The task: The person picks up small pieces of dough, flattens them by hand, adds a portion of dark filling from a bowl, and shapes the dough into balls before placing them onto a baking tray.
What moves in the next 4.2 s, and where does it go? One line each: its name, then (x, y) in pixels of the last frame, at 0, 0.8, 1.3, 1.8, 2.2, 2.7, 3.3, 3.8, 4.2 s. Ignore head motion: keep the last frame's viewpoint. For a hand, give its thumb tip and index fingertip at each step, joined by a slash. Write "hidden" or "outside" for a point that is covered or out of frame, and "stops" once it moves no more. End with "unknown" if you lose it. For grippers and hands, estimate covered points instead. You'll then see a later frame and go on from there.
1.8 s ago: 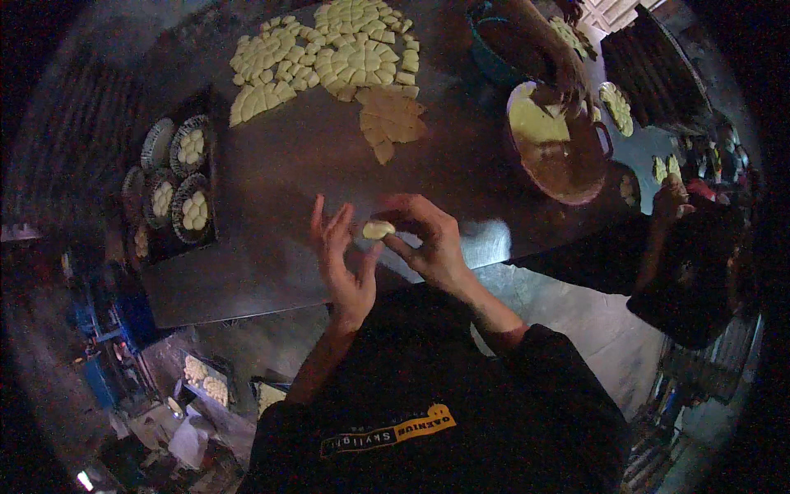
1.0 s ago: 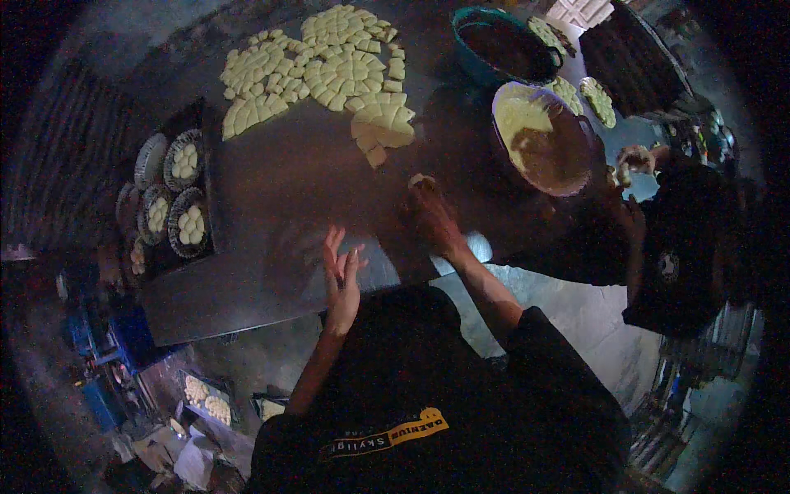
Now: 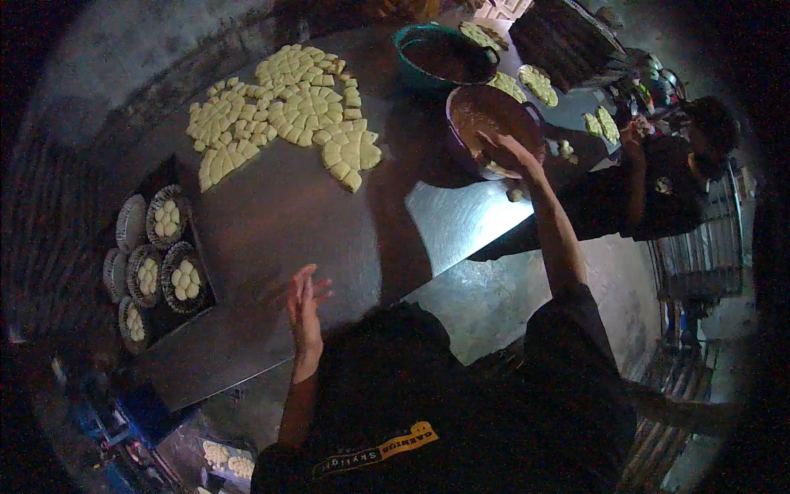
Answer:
small dough piece: hidden (359, 241) (353, 290) (322, 307) (334, 309) (330, 300) (326, 290) stops
small dough piece: hidden hidden hidden hidden hidden hidden (355, 182) (359, 176) (355, 219)
left hand: (305, 280)/(311, 268) (362, 264)/(357, 255) (340, 287)/(337, 274) (308, 298)/(313, 290) (330, 310)/(336, 290) (316, 289)/(318, 275) (250, 317)/(253, 299) (256, 290)/(268, 274) (301, 286)/(306, 272)
right hand: (484, 142)/(477, 130) (379, 257)/(360, 232) (371, 300)/(357, 289) (336, 310)/(318, 289) (344, 316)/(336, 306) (352, 317)/(330, 304) (382, 212)/(380, 198) (367, 186)/(368, 174) (362, 223)/(360, 212)

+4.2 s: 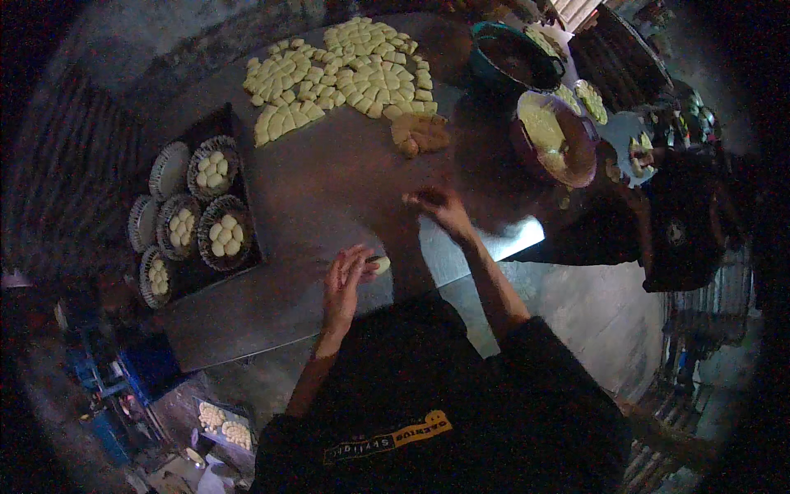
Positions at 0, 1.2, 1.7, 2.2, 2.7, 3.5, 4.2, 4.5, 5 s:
small dough piece: (411, 199) (538, 165) (529, 164) (370, 232) (377, 260) (430, 251) (390, 285) (370, 259) (373, 254)
left hand: (358, 257)/(361, 244) (453, 247)/(409, 216) (449, 245)/(452, 231) (370, 257)/(371, 241) (366, 255)/(369, 246) (415, 248)/(419, 247) (387, 279)/(388, 266) (362, 268)/(355, 256) (387, 270)/(375, 239)
right hand: (418, 204)/(416, 193) (538, 158)/(541, 162) (531, 149)/(523, 164) (386, 244)/(373, 218) (403, 269)/(373, 243) (446, 254)/(433, 239) (420, 294)/(400, 285) (389, 268)/(375, 259) (394, 228)/(384, 211)

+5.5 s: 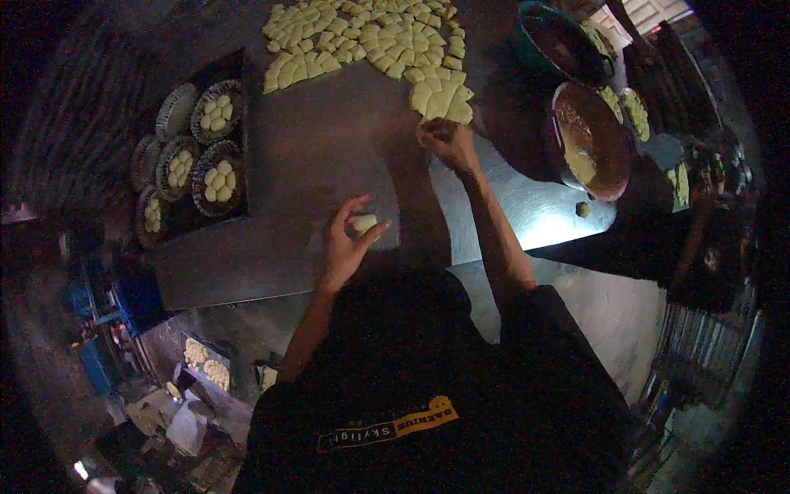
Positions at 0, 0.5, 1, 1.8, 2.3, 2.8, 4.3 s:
small dough piece: (427, 131) (483, 200) (518, 273) (570, 166) (400, 237) (397, 236) (369, 271)
left hand: (380, 224)/(370, 199) (480, 208)/(474, 191) (540, 294)/(551, 239) (410, 256)/(381, 197) (377, 231)/(384, 217) (381, 227)/(384, 217) (371, 265)/(375, 249)
right hand: (423, 138)/(426, 128) (482, 215)/(485, 194) (529, 262)/(523, 249) (580, 153)/(582, 170) (422, 218)/(411, 218) (419, 253)/(393, 228) (388, 274)/(376, 261)

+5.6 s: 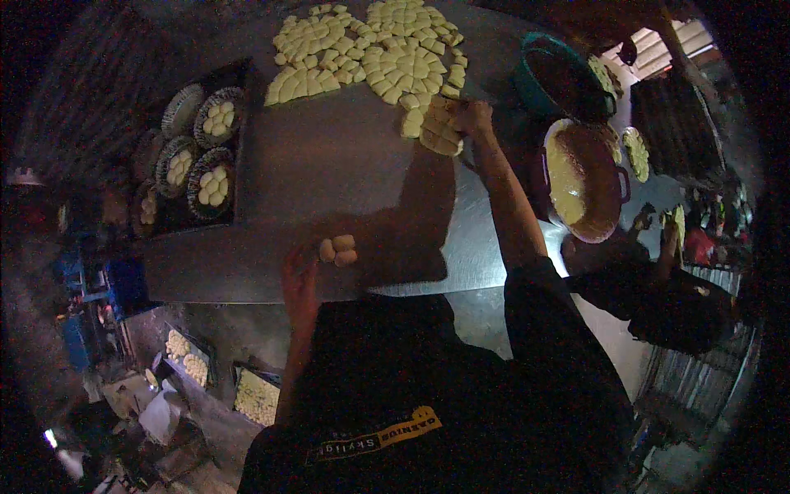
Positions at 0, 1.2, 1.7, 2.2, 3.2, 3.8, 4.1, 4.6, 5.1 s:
small dough piece: (452, 114) hidden (517, 215) (560, 189) (330, 244) (345, 279) (368, 272) (396, 279) (340, 245)
left hand: (315, 266)/(297, 249) (419, 326)/(432, 287) (455, 299)/(427, 215) (400, 275)/(363, 226) (333, 258)/(335, 245) (351, 280)/(353, 266) (364, 262)/(367, 255) (408, 287)/(403, 262) (330, 265)/(323, 244)
right hand: (453, 103)/(456, 101) (405, 294)/(401, 280) (524, 226)/(518, 213) (562, 181)/(557, 179) (352, 258)/(337, 233) (368, 287)/(368, 277) (387, 275)/(380, 256) (406, 284)/(404, 274) (352, 275)/(337, 260)

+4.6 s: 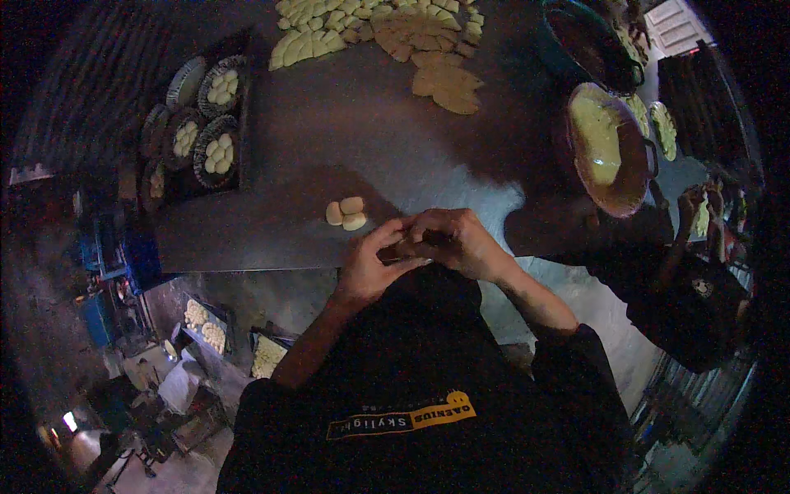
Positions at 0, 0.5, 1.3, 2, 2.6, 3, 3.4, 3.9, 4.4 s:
small dough piece: (405, 245) (349, 207) (341, 194) stops
small dough piece: hidden hidden (489, 98) (530, 92) (530, 208) (502, 271) (595, 154) (589, 172) (406, 227)
left hand: (419, 253)/(414, 226) (339, 228)/(332, 206) (318, 221)/(313, 204) (377, 210)/(382, 194) (516, 216)/(517, 190) (515, 308)/(528, 255) (473, 284)/(428, 168) (371, 261)/(351, 180) (377, 217)/(389, 205)
right hand: (417, 251)/(415, 239) (362, 239)/(346, 224) (489, 85)/(494, 80) (535, 94)/(543, 89) (518, 221)/(534, 201) (495, 272)/(484, 263) (595, 152)/(587, 157) (594, 166)/(593, 153) (436, 184)/(423, 204)

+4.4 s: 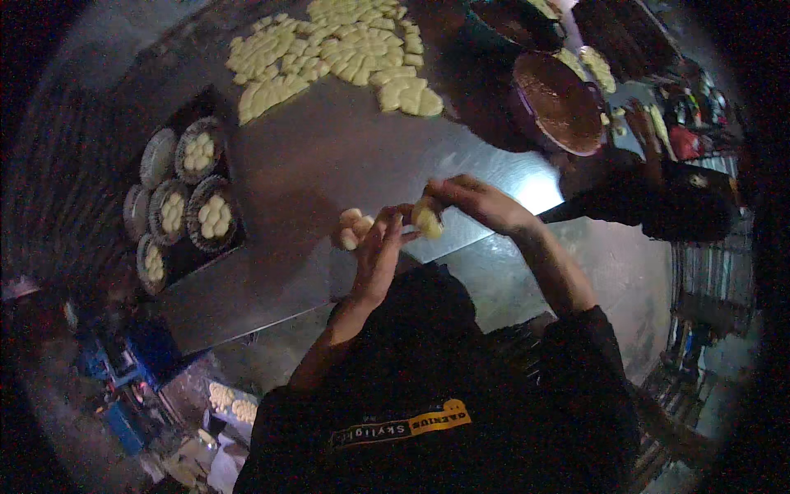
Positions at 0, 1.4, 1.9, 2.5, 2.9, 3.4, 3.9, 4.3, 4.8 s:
small dough piece: (427, 219) (424, 224) (383, 252) (364, 210) stops
small dough piece: hidden hidden hidden hidden (408, 101) (415, 69) (479, 187) (528, 260) (535, 117)
left hand: (396, 221)/(401, 209) (408, 219)/(417, 213) (379, 248)/(385, 237) (356, 227)/(348, 199) (338, 234)/(321, 213) (350, 246)/(331, 229) (485, 200)/(475, 182) (554, 288)/(561, 241) (483, 223)/(413, 169)
right hand: (440, 174)/(431, 198) (441, 232)/(429, 217) (411, 273)/(385, 255) (371, 222)/(365, 206) (406, 99)/(404, 93) (412, 69)/(414, 59) (483, 202)/(483, 182) (536, 259)/(521, 259) (545, 119)/(535, 107)

